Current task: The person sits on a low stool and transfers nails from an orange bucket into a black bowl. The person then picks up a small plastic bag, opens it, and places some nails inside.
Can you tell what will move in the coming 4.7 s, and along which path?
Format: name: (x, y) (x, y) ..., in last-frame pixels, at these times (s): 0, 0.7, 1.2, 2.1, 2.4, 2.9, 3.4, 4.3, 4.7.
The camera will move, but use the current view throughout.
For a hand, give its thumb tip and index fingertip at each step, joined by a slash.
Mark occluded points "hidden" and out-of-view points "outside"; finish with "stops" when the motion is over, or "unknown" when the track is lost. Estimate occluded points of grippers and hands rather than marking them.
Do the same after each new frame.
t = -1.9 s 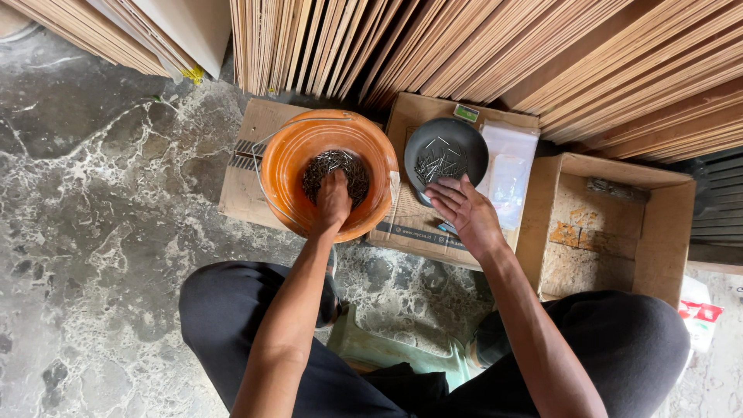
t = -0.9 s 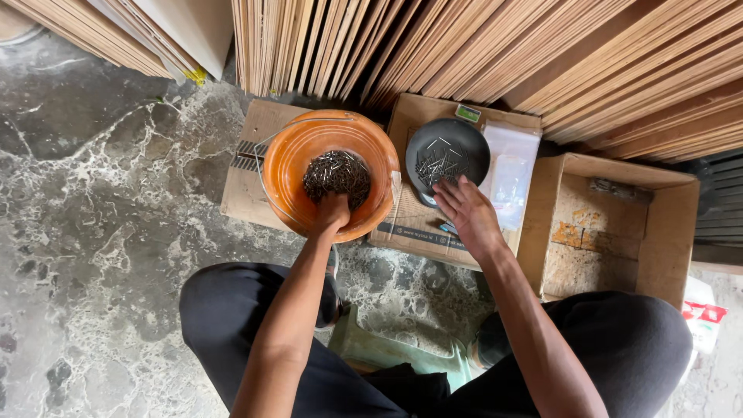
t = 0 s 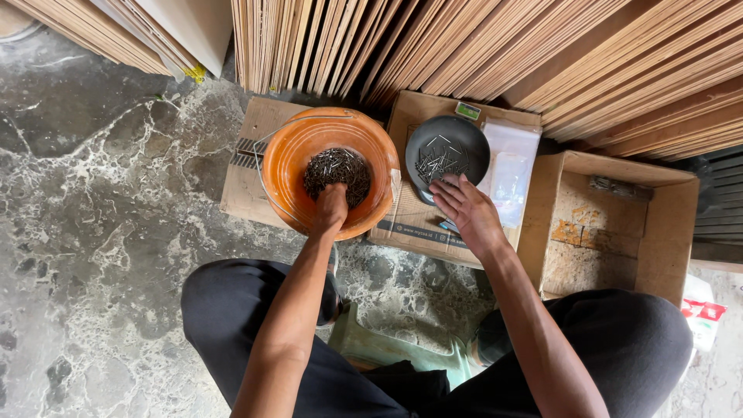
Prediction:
left hand: (341, 206)/(349, 194) (341, 188)/(344, 182) (441, 199)/(457, 197) (349, 181)/(354, 179) (349, 203)/(352, 200) (348, 208)/(350, 210) (348, 209)/(347, 191) (439, 199)/(443, 194) (357, 184)/(359, 178)
right hand: (462, 175)/(444, 175) (461, 176)/(442, 176) (464, 182)/(443, 182) (472, 172)/(461, 169) (459, 179)/(447, 175) (459, 183)/(445, 178) (464, 179)/(449, 176) (455, 185)/(436, 189) (471, 170)/(458, 169)

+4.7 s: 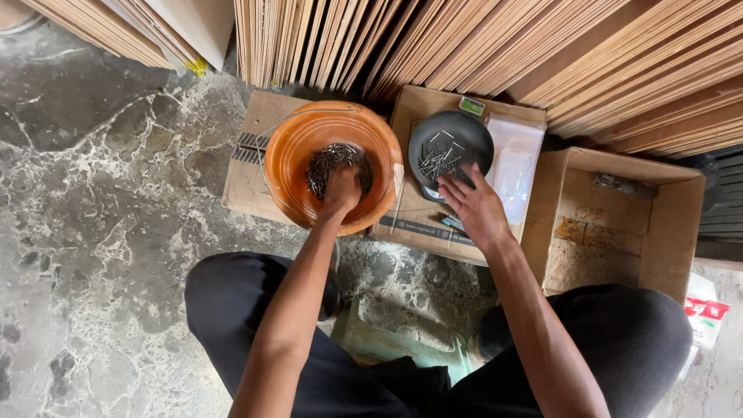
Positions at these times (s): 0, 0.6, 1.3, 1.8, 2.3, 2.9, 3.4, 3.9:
left hand: (360, 180)/(362, 174) (348, 199)/(352, 201) (350, 195)/(349, 189) (445, 175)/(455, 171) (448, 179)/(454, 167) (356, 202)/(356, 205) (354, 206)/(353, 203) (369, 161)/(372, 155)
right hand: (476, 166)/(463, 165) (462, 170)/(440, 170) (469, 168)/(445, 170) (463, 175)/(442, 181) (470, 172)/(459, 168) (450, 180)/(437, 172) (445, 183)/(430, 180) (470, 174)/(451, 170)

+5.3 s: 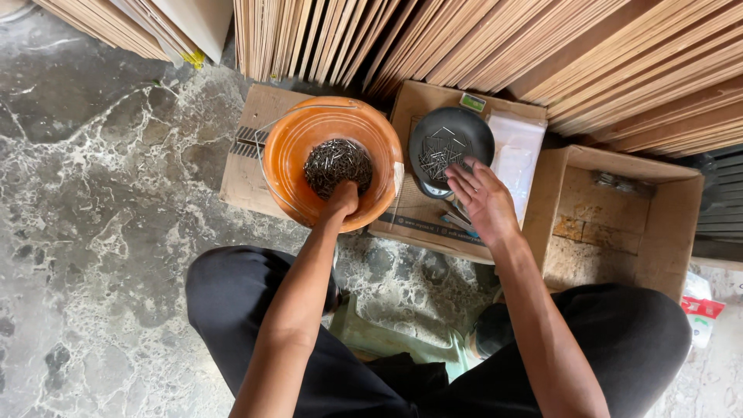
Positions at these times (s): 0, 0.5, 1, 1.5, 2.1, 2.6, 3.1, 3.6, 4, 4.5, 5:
pinch of nails: hidden hidden (344, 162) (452, 174) (438, 159) (444, 170) hidden hidden hidden hidden hidden
left hand: (357, 192)/(359, 198) (355, 198)/(359, 198) (355, 186)/(355, 174) (448, 182)/(457, 177) (435, 164)/(440, 156) (453, 172)/(448, 170) (423, 156)/(423, 161) (426, 156)/(429, 161) (351, 177)/(353, 184) (368, 164)/(371, 162) (482, 221)/(493, 216)
right hand: (477, 166)/(467, 156) (478, 166)/(463, 159) (478, 165)/(461, 159) (460, 172)/(447, 170) (477, 165)/(459, 162) (453, 184)/(448, 172) (465, 178)/(467, 160) (478, 183)/(479, 169) (479, 190)/(478, 176) (495, 188)/(491, 174) (522, 197)/(524, 187)

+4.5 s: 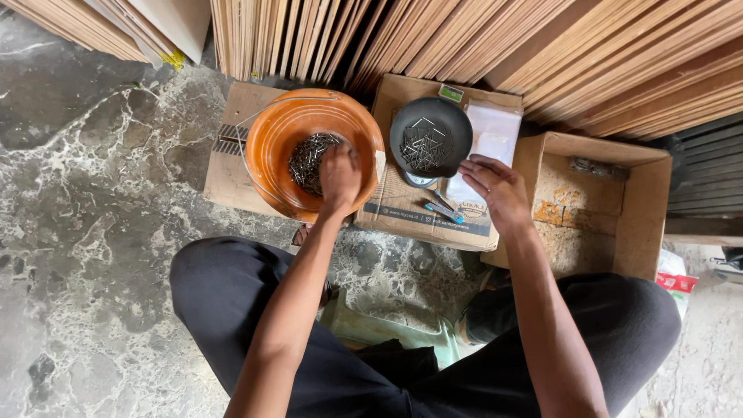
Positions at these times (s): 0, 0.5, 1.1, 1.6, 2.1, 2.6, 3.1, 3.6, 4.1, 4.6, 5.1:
small clear plastic bag: hidden hidden hidden hidden hidden hidden hidden hidden (491, 161) (508, 171) (444, 215)
left hand: (351, 154)/(353, 153) (464, 206)/(475, 201) (467, 204)/(485, 180) (463, 204)/(483, 182) (463, 205)/(481, 186) (463, 209)/(482, 187) (465, 203)/(476, 185) (467, 204)/(478, 181) (469, 207)/(481, 186) (497, 184)/(492, 179) (436, 215)/(435, 211)
right hand: (473, 170)/(469, 158) (502, 182)/(504, 172) (494, 166)/(493, 156) (494, 162)/(494, 164) (491, 163)/(493, 162) (493, 163)/(492, 162) (494, 165)/(495, 167) (491, 166)/(491, 170) (492, 165)/(493, 163) (522, 165)/(519, 160) (459, 216)/(471, 186)

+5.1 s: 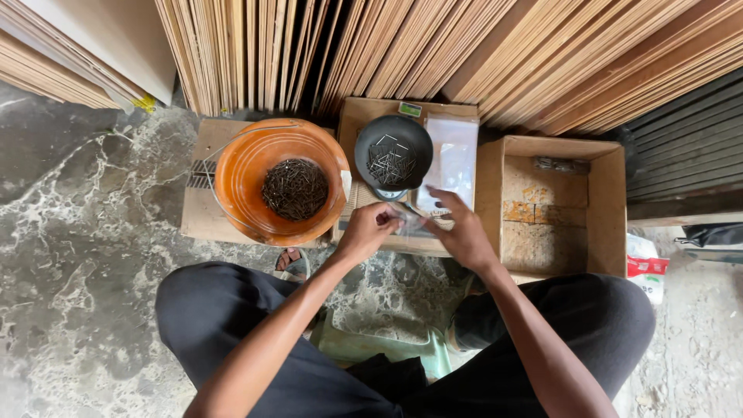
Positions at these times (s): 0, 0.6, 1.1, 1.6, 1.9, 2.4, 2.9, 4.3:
small clear plastic bag: (409, 223) (406, 231) (408, 229) (409, 228) (408, 233) (408, 240) (405, 230) (402, 215)
left hand: (402, 225)/(402, 221) (400, 233)/(396, 233) (399, 233)/(397, 229) (403, 225)/(404, 220) (393, 230)/(411, 227) (388, 229)/(405, 221) (386, 226)/(399, 223) (396, 223)/(390, 215)
right hand: (420, 223)/(428, 194) (413, 226)/(411, 218) (415, 226)/(410, 221) (415, 229)/(416, 225) (416, 230)/(415, 225) (424, 226)/(410, 214) (417, 231)/(414, 225) (414, 220)/(418, 221)

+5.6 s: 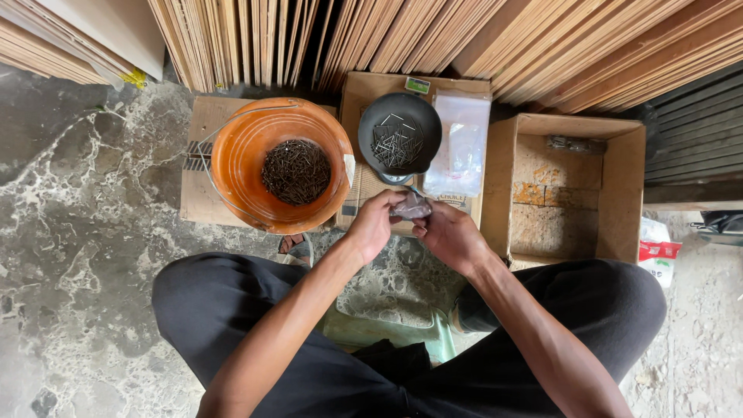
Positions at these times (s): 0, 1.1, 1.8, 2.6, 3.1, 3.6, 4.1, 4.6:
small clear plastic bag: (411, 207) (413, 200) (414, 188) (416, 199) (410, 202) (415, 216) (411, 215) (405, 225)
left hand: (408, 195)/(411, 197) (401, 215)/(396, 219) (406, 209)/(397, 214) (400, 211)/(397, 214) (396, 222)/(398, 211) (412, 227)/(411, 212) (389, 220)/(403, 215) (394, 221)/(404, 219)
right hand: (431, 195)/(420, 208) (419, 207)/(430, 200) (431, 201)/(426, 211) (430, 203)/(444, 200) (415, 209)/(419, 202) (428, 218)/(425, 212) (407, 212)/(410, 194) (416, 230)/(415, 225)

